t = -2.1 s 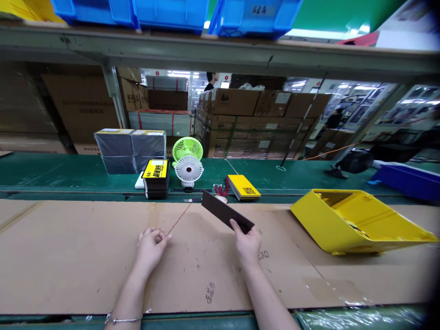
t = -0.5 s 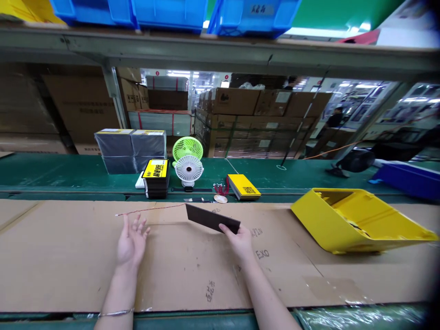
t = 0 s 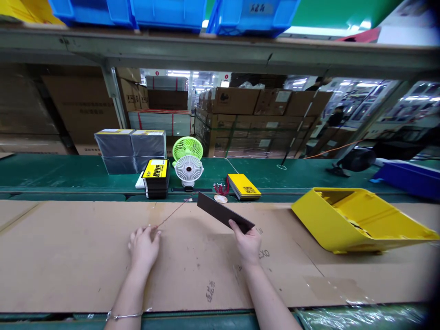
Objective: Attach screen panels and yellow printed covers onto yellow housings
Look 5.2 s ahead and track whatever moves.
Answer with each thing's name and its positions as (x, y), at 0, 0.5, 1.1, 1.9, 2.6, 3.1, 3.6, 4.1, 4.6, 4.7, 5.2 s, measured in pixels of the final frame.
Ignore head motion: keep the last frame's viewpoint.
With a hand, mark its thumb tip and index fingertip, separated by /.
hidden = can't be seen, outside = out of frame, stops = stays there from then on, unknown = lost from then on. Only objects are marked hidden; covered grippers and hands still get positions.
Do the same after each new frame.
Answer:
black screen panel with red wire: (225, 213) (227, 212) (219, 217) (215, 219) (229, 212) (231, 211) stops
left hand: (162, 232)/(159, 229) (156, 227)/(157, 229) (141, 222)/(141, 228) (147, 221)/(126, 218) (162, 232)/(162, 235) (165, 231)/(163, 232) (172, 238)/(173, 238) (176, 243)/(174, 244) stops
right hand: (231, 220)/(234, 216) (232, 218)/(236, 217) (226, 220)/(229, 217) (222, 224)/(225, 222) (234, 219)/(238, 217) (236, 218)/(240, 216) stops

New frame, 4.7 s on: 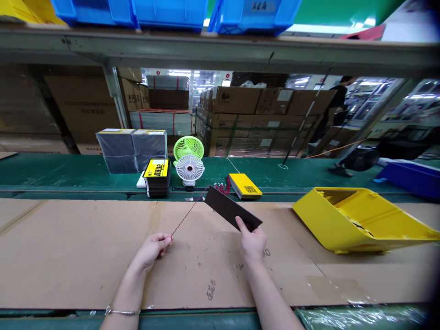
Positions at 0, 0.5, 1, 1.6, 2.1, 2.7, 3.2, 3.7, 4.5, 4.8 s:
black screen panel with red wire: (233, 210) (234, 209) (235, 209) (235, 210) (234, 211) (233, 212) (219, 215) stops
left hand: (172, 238)/(172, 241) (174, 241)/(174, 242) (173, 238)/(171, 246) (168, 228)/(171, 229) (168, 227)/(171, 229) (169, 228)/(169, 226) (173, 231)/(171, 222) (179, 238)/(180, 237) (178, 238)/(178, 235) (176, 233)/(175, 227)
right hand: (238, 217)/(242, 214) (239, 217)/(244, 215) (240, 217)/(245, 214) (241, 216)/(245, 211) (240, 216)/(242, 211) (239, 216)/(240, 211) (230, 219)/(230, 212) stops

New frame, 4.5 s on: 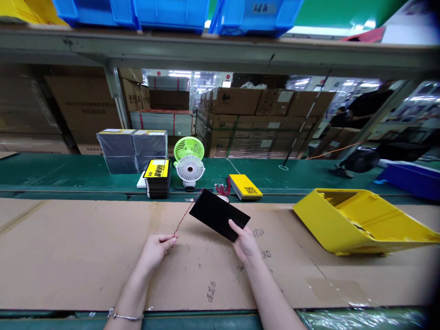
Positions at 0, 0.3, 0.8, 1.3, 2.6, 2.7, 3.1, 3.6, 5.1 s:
black screen panel with red wire: (219, 215) (219, 216) (207, 227) (199, 237) (199, 237) (200, 237) (202, 236) (206, 231) (194, 242)
left hand: (178, 239)/(178, 236) (176, 234)/(175, 228) (169, 227)/(171, 223) (171, 231)/(171, 227) (171, 235)/(175, 232) (171, 235)/(175, 232) (173, 236)/(175, 230) (175, 240)/(173, 230) (181, 237)/(179, 234)
right hand: (230, 220)/(230, 213) (229, 220)/(229, 214) (218, 229)/(218, 221) (212, 236)/(210, 227) (212, 236)/(211, 230) (212, 236)/(211, 229) (213, 234)/(212, 226) (218, 231)/(217, 220) (204, 242)/(202, 235)

